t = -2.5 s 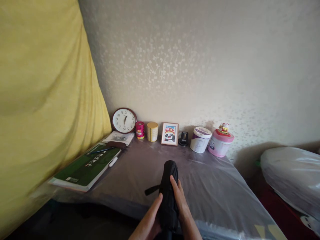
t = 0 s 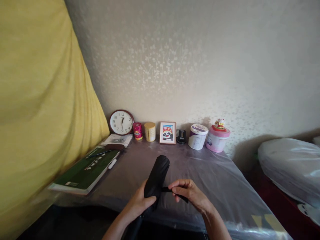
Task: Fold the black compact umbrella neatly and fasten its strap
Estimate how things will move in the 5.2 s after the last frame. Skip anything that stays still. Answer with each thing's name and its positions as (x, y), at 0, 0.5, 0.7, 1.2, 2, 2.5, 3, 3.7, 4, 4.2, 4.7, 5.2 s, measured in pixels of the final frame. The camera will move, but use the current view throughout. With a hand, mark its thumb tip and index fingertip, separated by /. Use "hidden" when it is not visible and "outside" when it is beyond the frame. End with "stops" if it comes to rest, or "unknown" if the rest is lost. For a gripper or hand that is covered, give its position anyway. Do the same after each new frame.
black compact umbrella: (151, 191) (160, 188) (162, 190) (161, 192) (162, 188) (161, 189) (162, 190) (159, 190) stops
left hand: (155, 197)/(155, 181) (158, 201)/(160, 180) (158, 201)/(161, 181) (162, 202)/(158, 183) (155, 199)/(161, 183) (155, 199)/(162, 188) (155, 201)/(160, 189) (151, 206)/(152, 183) (149, 206)/(155, 184) (147, 207)/(155, 184) (143, 207)/(155, 185) (141, 207)/(155, 185)
right hand: (173, 188)/(169, 188) (170, 191)/(166, 187) (167, 186)/(163, 186) (163, 181)/(159, 183) (169, 198)/(163, 197) (167, 187)/(162, 187) (164, 183)/(164, 182) (168, 178)/(165, 176) (163, 180)/(157, 173) (162, 181)/(156, 173) (162, 180)/(156, 177) (168, 185)/(167, 187)

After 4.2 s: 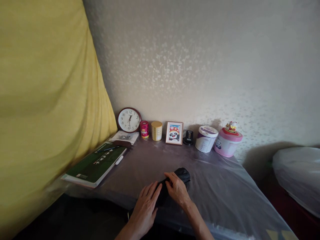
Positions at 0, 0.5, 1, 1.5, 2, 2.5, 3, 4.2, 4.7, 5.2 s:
black compact umbrella: (163, 191) (164, 189) (165, 189) (166, 189) (163, 184) (161, 179) (161, 179) (180, 172) stops
left hand: (152, 207)/(162, 185) (148, 206)/(162, 185) (146, 206)/(161, 186) (148, 204)/(158, 183) (146, 192)/(151, 175) (142, 181)/(146, 168) (138, 187)/(149, 169) (166, 203)/(158, 210) unknown
right hand: (169, 182)/(162, 174) (168, 181)/(162, 177) (175, 187)/(174, 189) (197, 194)/(194, 194) stops

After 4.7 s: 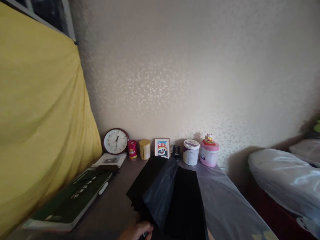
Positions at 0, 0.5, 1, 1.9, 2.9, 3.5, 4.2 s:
black compact umbrella: (166, 189) (167, 190) (171, 197) (178, 203) (178, 210) (175, 208) (175, 207)

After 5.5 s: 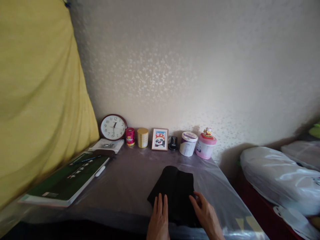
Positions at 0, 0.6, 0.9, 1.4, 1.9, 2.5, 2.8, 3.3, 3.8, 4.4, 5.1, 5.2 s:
left hand: (159, 233)/(166, 197) (159, 230)/(164, 197) (162, 223)/(163, 200) (161, 217)/(162, 203) (166, 224)/(168, 198) (163, 208)/(168, 194) (161, 209)/(168, 194) (161, 214)/(166, 194) (161, 231)/(166, 194) (163, 229)/(163, 197) (166, 212)/(168, 203) (170, 213)/(170, 198)
right hand: (191, 196)/(192, 194) (181, 182)/(182, 177) (165, 176)/(165, 172) (161, 181)/(161, 176) (158, 187)/(154, 187) (163, 182)/(159, 180) (163, 174)/(160, 175) (180, 167)/(178, 167) (192, 192)/(192, 192) (168, 173)/(168, 172) (160, 178)/(157, 184) (158, 180)/(156, 187)

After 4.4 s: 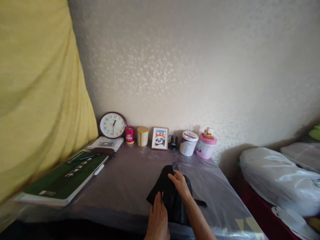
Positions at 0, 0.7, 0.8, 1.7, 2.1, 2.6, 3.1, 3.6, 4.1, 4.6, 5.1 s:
left hand: (162, 229)/(163, 196) (166, 212)/(168, 203) (170, 213)/(170, 198) (169, 216)/(167, 193) (166, 215)/(166, 193) (168, 220)/(164, 193) (157, 227)/(163, 192) (159, 228)/(163, 194) (159, 220)/(158, 199) (164, 218)/(168, 196) (157, 215)/(166, 193)
right hand: (169, 173)/(168, 172) (160, 177)/(157, 184) (158, 180)/(156, 187) (165, 168)/(162, 170) (190, 174)/(187, 173) (193, 190)/(190, 192) (189, 185)/(187, 190) (171, 169)/(170, 168) (164, 172)/(163, 171) (165, 182)/(161, 182) (168, 168)/(165, 164)

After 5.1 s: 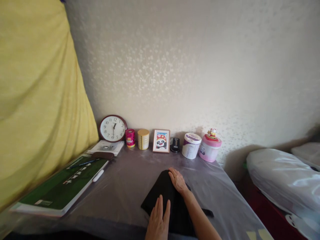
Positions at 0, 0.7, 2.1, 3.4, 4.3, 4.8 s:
left hand: (160, 227)/(168, 201) outside/(166, 201) (159, 237)/(162, 203) outside/(165, 200) (156, 231)/(161, 197) (157, 237)/(162, 199)
right hand: (170, 173)/(167, 169) (194, 193)/(191, 196) (162, 178)/(164, 172) (170, 170)/(167, 168) (187, 185)/(187, 194) (185, 179)/(183, 186)

